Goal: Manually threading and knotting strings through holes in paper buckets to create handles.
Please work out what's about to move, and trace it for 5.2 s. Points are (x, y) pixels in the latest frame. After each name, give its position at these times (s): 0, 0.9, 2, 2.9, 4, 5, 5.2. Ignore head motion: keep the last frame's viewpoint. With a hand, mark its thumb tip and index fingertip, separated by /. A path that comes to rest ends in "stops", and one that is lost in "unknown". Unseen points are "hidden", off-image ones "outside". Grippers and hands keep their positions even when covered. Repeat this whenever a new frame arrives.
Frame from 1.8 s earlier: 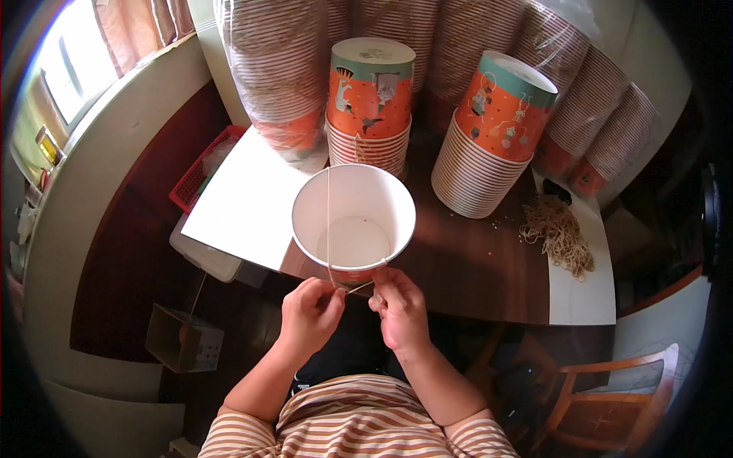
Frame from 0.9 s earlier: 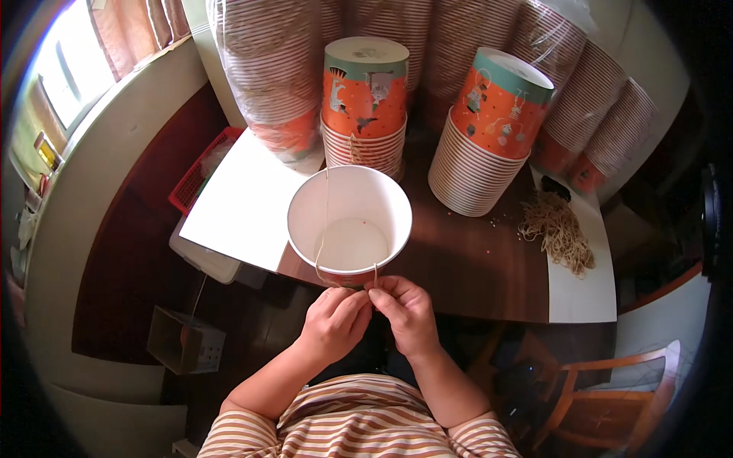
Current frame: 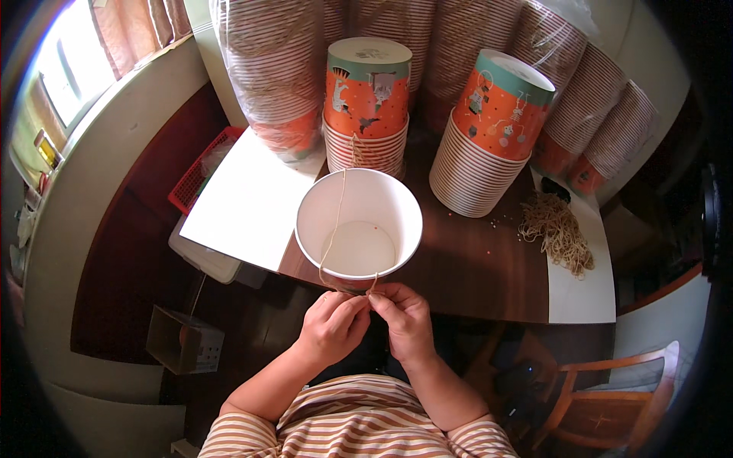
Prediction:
orange and teal paper bucket: (359, 230) (357, 222) (362, 216) (400, 243) (475, 21) (363, 81) (363, 84)
tan twine string: (321, 269) (332, 266) (328, 257) (411, 249) (419, 83) (358, 146) (360, 149)
left hand: (362, 310)/(365, 298) (366, 316)/(370, 308) (307, 232)/(288, 212) (360, 295)/(365, 256) (336, 175)/(323, 152) (352, 169)/(330, 141) (353, 168)/(331, 141)
right hand: (375, 293)/(369, 287) (380, 271)/(375, 273) (436, 244)/(425, 251) (462, 270)/(467, 261) (545, 82)/(551, 79) (400, 63)/(396, 50) (399, 67)/(395, 54)

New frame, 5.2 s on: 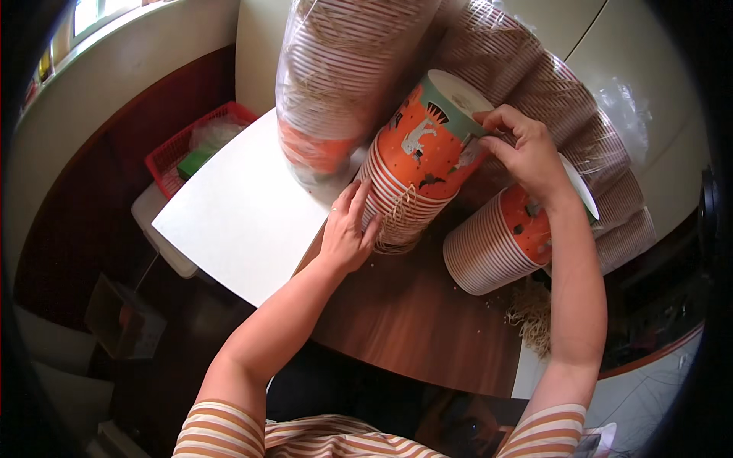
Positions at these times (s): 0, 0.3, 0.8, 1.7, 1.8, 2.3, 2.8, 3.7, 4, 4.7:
orange and teal paper bucket: (534, 219) (534, 219) (534, 219) (543, 208) (550, 207) (647, 169) (505, 313) (473, 334) stops
left hand: (379, 217)/(367, 179) (377, 216)/(366, 178) (362, 213)/(352, 177) (344, 200)/(338, 178) (345, 201)/(340, 178) (347, 201)/(343, 179) (410, 259)/(410, 242) (474, 387)/(498, 356) outside outside
right hand: (486, 141)/(485, 124) (484, 141)/(484, 124) (539, 168)/(547, 147) (575, 191)/(582, 189) (580, 188)/(587, 187) (681, 197)/(683, 190) (512, 346)/(506, 329) (513, 343)/(511, 342) (516, 330)/(518, 326) (518, 320)/(518, 321)

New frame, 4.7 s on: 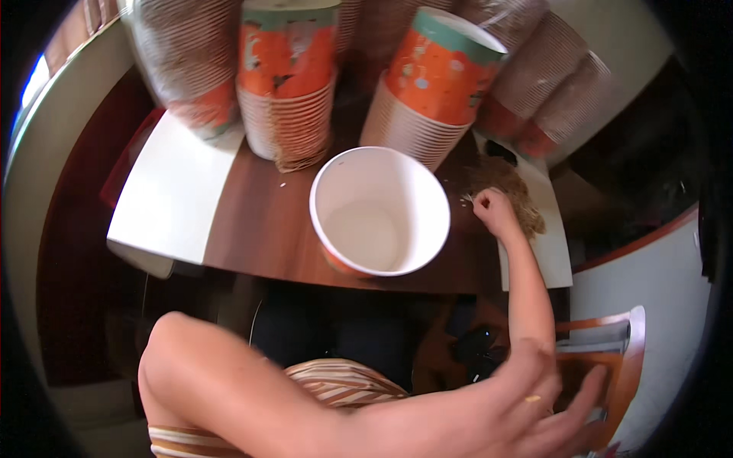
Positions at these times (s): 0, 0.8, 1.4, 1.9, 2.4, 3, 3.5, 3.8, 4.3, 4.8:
tan twine string: hidden (591, 118) (455, 232) (433, 260) (429, 265) (430, 279) (392, 230) (373, 206) (348, 175) (346, 175)
left hand: (490, 425)/(591, 410) (362, 336)/(377, 321) (366, 306)/(377, 300) (383, 314)/(391, 315) (377, 321)/(379, 318) (365, 344)/(378, 332) (315, 165)/(317, 152) (318, 170)/(328, 168) (315, 172)/(327, 165) (313, 173)/(325, 164)
right hand: (479, 202)/(479, 204) (637, 69)/(632, 68) (456, 257)/(455, 254) (403, 310)/(407, 305) (393, 318)/(395, 313) (398, 331)/(399, 323) (358, 173)/(360, 172) (353, 171)/(354, 170) (344, 169)/(349, 170) (341, 171)/(345, 171)

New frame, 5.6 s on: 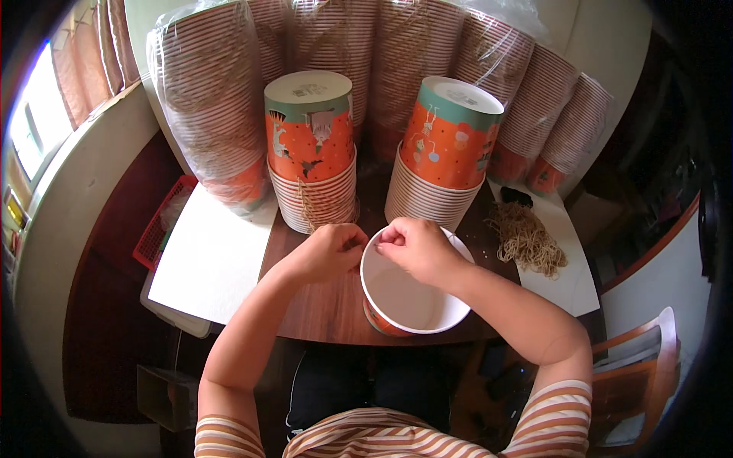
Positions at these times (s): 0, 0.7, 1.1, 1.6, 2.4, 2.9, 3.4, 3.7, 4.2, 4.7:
orange and teal paper bucket: (413, 283) (406, 273) (395, 273) (382, 275) (325, 269) (340, 267) stops
tan twine string: (382, 286) (380, 327) (369, 328) (362, 336) (354, 323) (352, 323) (352, 323) (350, 322) (350, 327) (349, 319)
left hand: (361, 251)/(363, 249) (344, 326)/(347, 328) (366, 348)/(364, 344) (354, 346)/(354, 331) (350, 334)/(354, 331) (351, 331)/(353, 327) (345, 337)/(344, 332) (347, 335)/(343, 329) (342, 338)/(340, 331) (337, 331)/(336, 324)
right hand: (383, 248)/(386, 242) (381, 360)/(380, 357) (379, 345)/(382, 338) (370, 353)/(372, 348) (358, 322)/(350, 318) (362, 325)/(351, 320) (363, 325)/(352, 321) (362, 324)/(353, 321) (359, 317)/(350, 314) (363, 316)/(356, 312)

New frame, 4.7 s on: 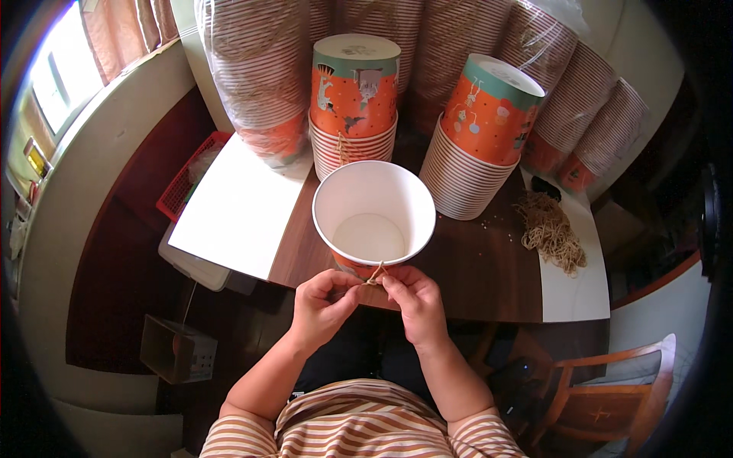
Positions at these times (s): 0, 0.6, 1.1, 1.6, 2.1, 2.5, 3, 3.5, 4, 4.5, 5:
orange and teal paper bucket: (373, 219) (374, 218) (374, 217) (374, 217) (374, 217) (374, 214) (372, 214) (386, 214) stops
tan twine string: (372, 278) (370, 278) (367, 276) (370, 277) (374, 278) (372, 282) (368, 280) (371, 302) (375, 304) (397, 310) (392, 317)
left hand: (359, 290)/(359, 281) (368, 285)/(366, 280) (364, 287)/(364, 282) (363, 287)/(364, 280) (362, 287)/(362, 288) (360, 292)/(366, 294) (358, 305)/(363, 306) (365, 326)/(370, 328) (368, 331)/(373, 335) (356, 353)/(368, 346) (336, 375)/(347, 379)
right hand: (387, 276)/(380, 273) (387, 277)/(385, 275) (380, 281)/(374, 278) (380, 277)/(375, 274) (382, 273)/(383, 272) (383, 271)/(382, 271) (364, 293)/(360, 290) (375, 263)/(368, 267) (380, 249)/(371, 262) (427, 269)/(418, 263) (361, 378)/(366, 367)

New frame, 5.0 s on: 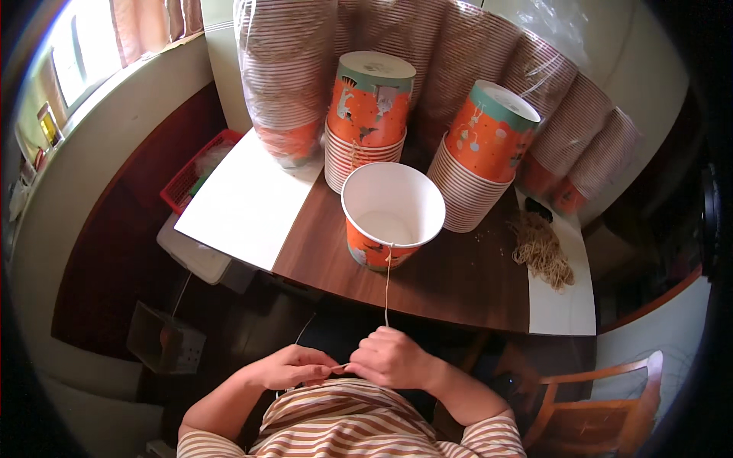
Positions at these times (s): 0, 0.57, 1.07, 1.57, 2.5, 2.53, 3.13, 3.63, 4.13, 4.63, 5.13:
orange and teal paper bucket: (391, 215) (391, 215) (391, 215) (391, 215) (391, 215) (391, 215) (391, 215) (391, 215) (391, 215) (411, 235) (399, 247)
tan twine string: (386, 315) (422, 307) (413, 309) (430, 298) (377, 302) (377, 301) (376, 292) (378, 292) (390, 296) (431, 303) (444, 299)
left hand: (329, 368)/(339, 373) (335, 330)/(345, 336) (389, 362)/(397, 347) (345, 357)/(349, 357) (356, 333)/(354, 354) (354, 332)/(355, 352) (355, 343)/(356, 346) (360, 353)/(358, 349) (373, 197)/(374, 188) (369, 201)/(373, 191) (366, 207)/(370, 204)
right hand: (353, 371)/(359, 361) (407, 338)/(413, 337) (404, 337)/(411, 335) (421, 328)/(429, 324) (361, 343)/(359, 335) (363, 342)/(362, 336) (365, 343)/(365, 336) (374, 354)/(375, 346) (406, 341)/(408, 338) (453, 277)/(456, 275) (453, 262)/(454, 261)

